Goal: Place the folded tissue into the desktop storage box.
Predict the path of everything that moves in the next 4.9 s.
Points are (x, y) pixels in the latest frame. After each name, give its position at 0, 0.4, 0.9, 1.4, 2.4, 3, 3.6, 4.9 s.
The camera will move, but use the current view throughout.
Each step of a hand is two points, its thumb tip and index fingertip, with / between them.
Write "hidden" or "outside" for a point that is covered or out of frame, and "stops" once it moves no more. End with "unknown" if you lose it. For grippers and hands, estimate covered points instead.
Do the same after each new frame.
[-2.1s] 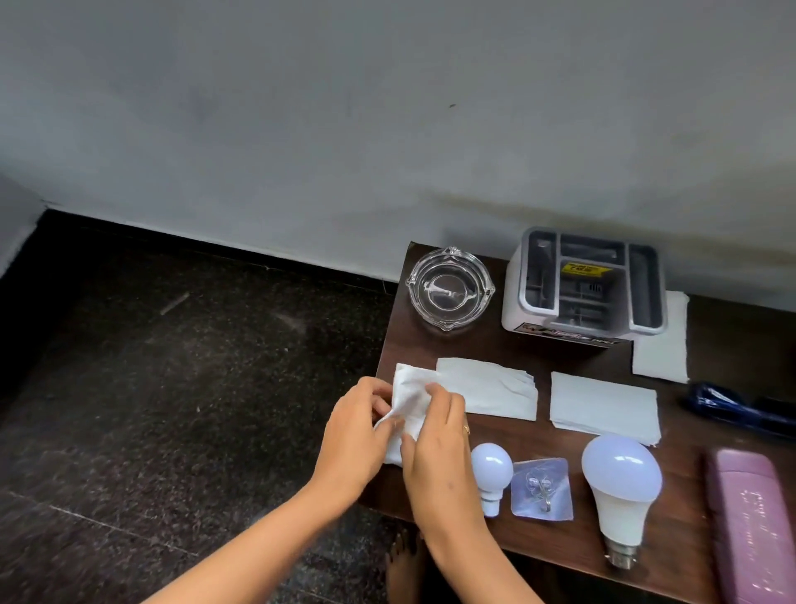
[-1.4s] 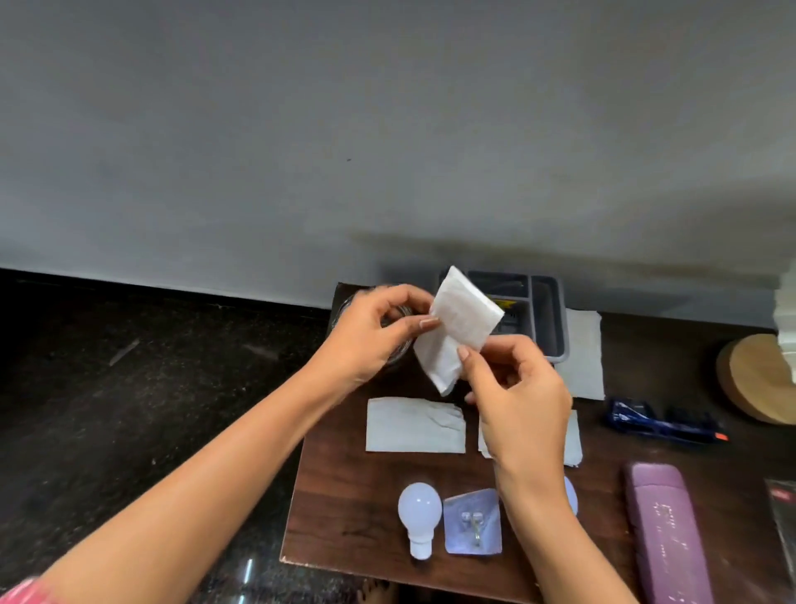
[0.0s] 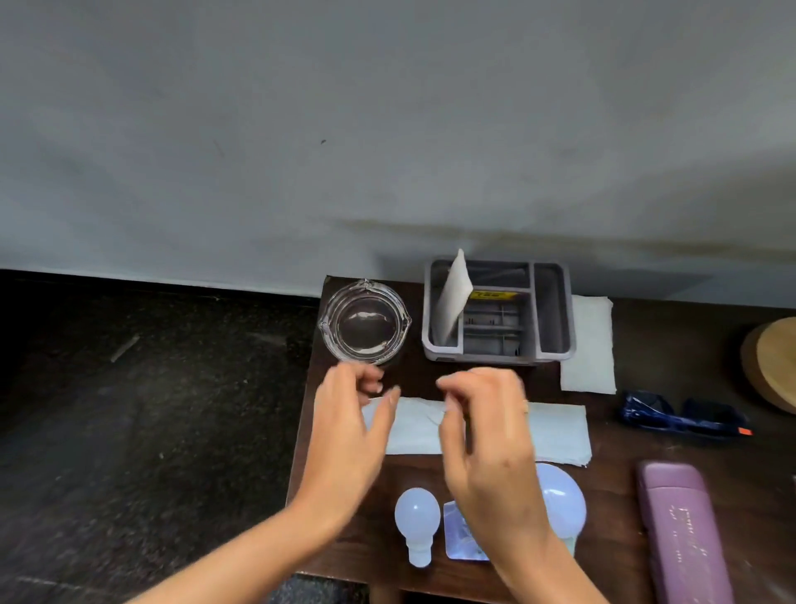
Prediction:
folded white tissue: (417, 426) (411, 430) (410, 413) (517, 259) (500, 266) (505, 259) stops
folded white tissue: (553, 432) (553, 432) (553, 432) (553, 432) (553, 432) (553, 432) (516, 434) (504, 324)
left hand: (399, 389)/(387, 373) (388, 415)/(368, 378) (412, 420)/(412, 404) (474, 245)/(497, 231) (494, 249)/(494, 243) (524, 423)/(509, 408) (499, 408)/(492, 391) (475, 308)/(486, 295)
right hand: (453, 393)/(445, 375) (424, 459)/(413, 406) (434, 408)/(422, 408) (556, 265)/(530, 251) (521, 260)/(519, 252) (549, 408)/(529, 386) (540, 405)/(522, 382) (530, 324)/(523, 314)

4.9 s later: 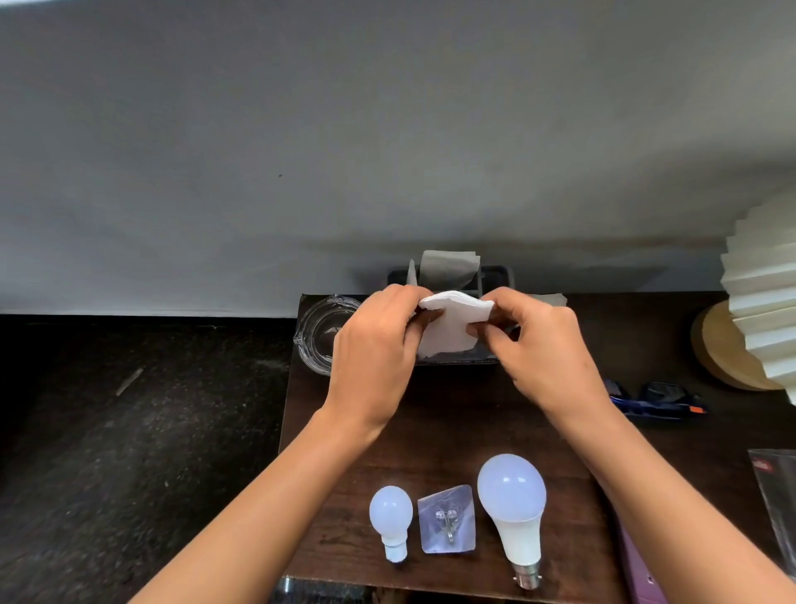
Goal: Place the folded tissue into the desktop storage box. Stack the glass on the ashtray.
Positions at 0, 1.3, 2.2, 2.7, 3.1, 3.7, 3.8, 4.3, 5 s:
folded white tissue: (550, 300) (550, 300) (566, 327) (595, 285) (560, 265) (515, 294) (511, 294) (508, 290) (498, 318)
left hand: (421, 310)/(430, 297) (486, 312)/(487, 294) (538, 285)/(541, 276) (564, 271)/(565, 257) (521, 230)/(548, 232) (492, 271)/(509, 275) (487, 270)/(508, 270) (479, 273)/(500, 262) (694, 413)/(706, 403)
right hand: (472, 321)/(466, 312) (583, 287)/(576, 279) (559, 330)/(568, 318) (580, 290)/(585, 287) (534, 281)/(549, 275) (504, 312)/(514, 298) (505, 312)/(512, 297) (503, 308)/(514, 298) (699, 443)/(694, 420)

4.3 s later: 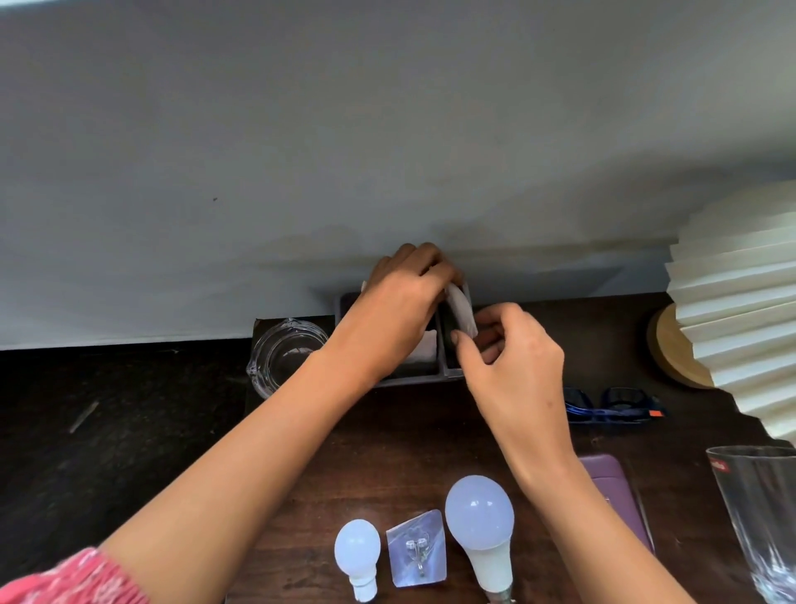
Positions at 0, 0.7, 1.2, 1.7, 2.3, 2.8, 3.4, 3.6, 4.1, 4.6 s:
folded white tissue: (460, 311) (454, 339) stops
clear drinking glass: (757, 519) (757, 519) (732, 495) (724, 498) (639, 486) (416, 444) (269, 350) (281, 344) (283, 353) (280, 351)
left hand: (433, 293)/(453, 280) (649, 428)/(660, 417) outside/(719, 442) outside/(730, 434) (713, 508)/(632, 399) (407, 464)/(349, 365) (246, 386)/(203, 317) (254, 376)/(217, 311) (260, 380)/(227, 318) (264, 381)/(225, 321)
right hand: (458, 329)/(468, 318) (656, 459)/(650, 435) outside outside (745, 530)/(697, 441) (421, 467)/(423, 407) (250, 394)/(252, 324) (269, 384)/(284, 320) (282, 390)/(298, 327) (281, 389)/(297, 327)

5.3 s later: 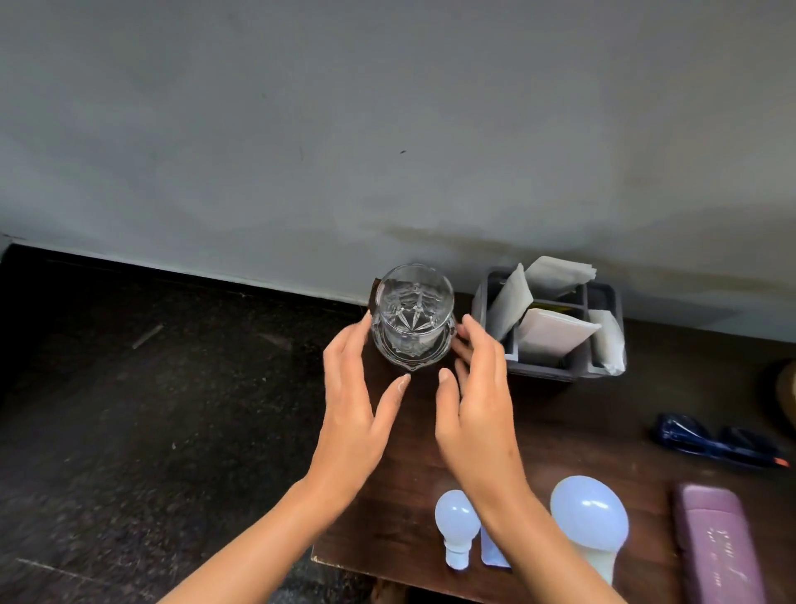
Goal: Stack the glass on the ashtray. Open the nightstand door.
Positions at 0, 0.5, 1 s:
left hand: (407, 379)/(374, 313) outside/(517, 584) outside
right hand: (443, 371)/(454, 312) (524, 541)/(503, 506) outside

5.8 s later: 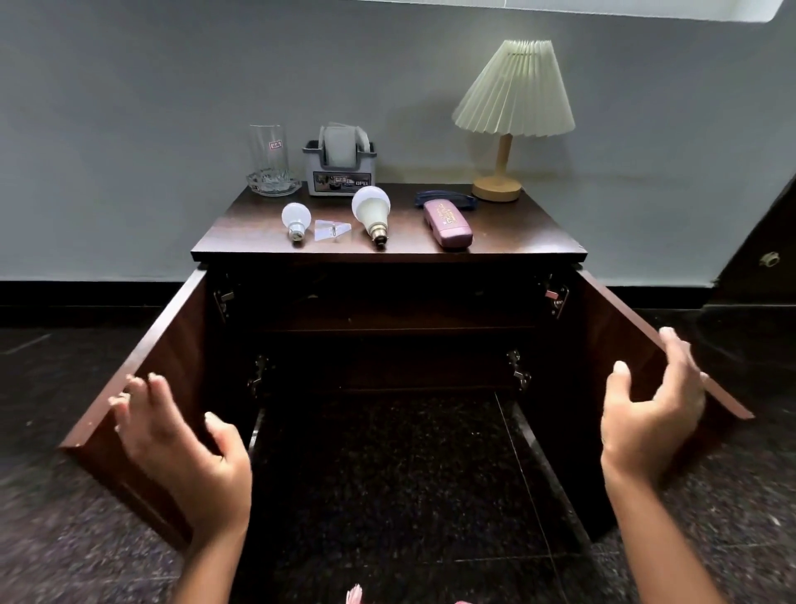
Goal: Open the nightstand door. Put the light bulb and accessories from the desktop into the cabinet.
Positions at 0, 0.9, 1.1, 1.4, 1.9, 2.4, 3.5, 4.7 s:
small white light bulb: (296, 220) (296, 220) (293, 226) (279, 209) (320, 321) (320, 297) stops
clear adhesive wall hook: (332, 230) (332, 230) (332, 230) (332, 230) (332, 230) (332, 230) (332, 230) (334, 247)

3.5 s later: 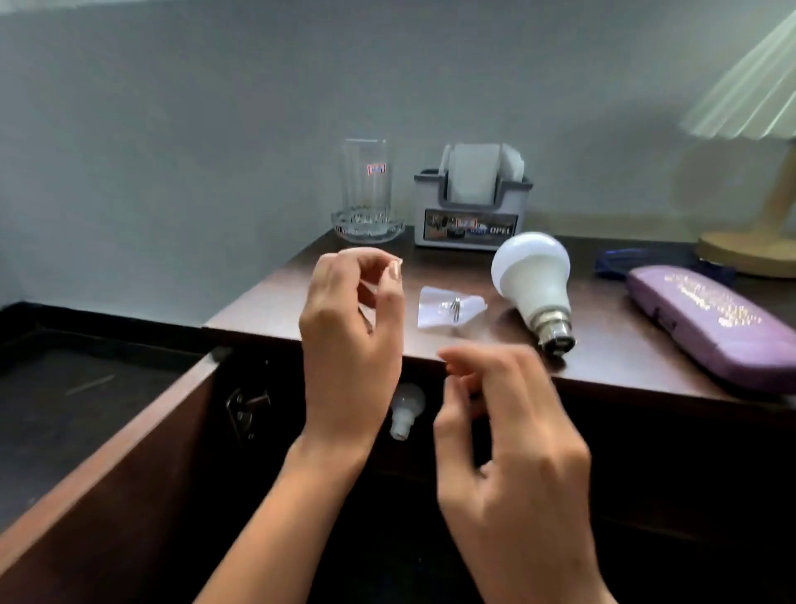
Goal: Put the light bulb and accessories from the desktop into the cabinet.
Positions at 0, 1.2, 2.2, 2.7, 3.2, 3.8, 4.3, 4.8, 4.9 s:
clear adhesive wall hook: (449, 308) (465, 358) (468, 430) (478, 431) stops
large white light bulb: (535, 286) (535, 286) (535, 286) (535, 286) (539, 295) (560, 289) (617, 579) (554, 440) (550, 437)
left hand: (391, 266)/(397, 267) (437, 316)/(439, 314) (449, 454)/(454, 439) (467, 446)/(470, 437) (529, 218)/(489, 192) (557, 218)/(553, 189) (664, 573)/(625, 471) (542, 402)/(529, 390) (536, 400)/(526, 392)
right hand: (455, 379)/(438, 351) (480, 388)/(462, 361) (481, 425)/(476, 417) (510, 437)/(498, 429) (565, 230)/(581, 206) (574, 222)/(580, 209) (622, 597)/(625, 499) (558, 420)/(568, 398) (554, 417)/(563, 398)

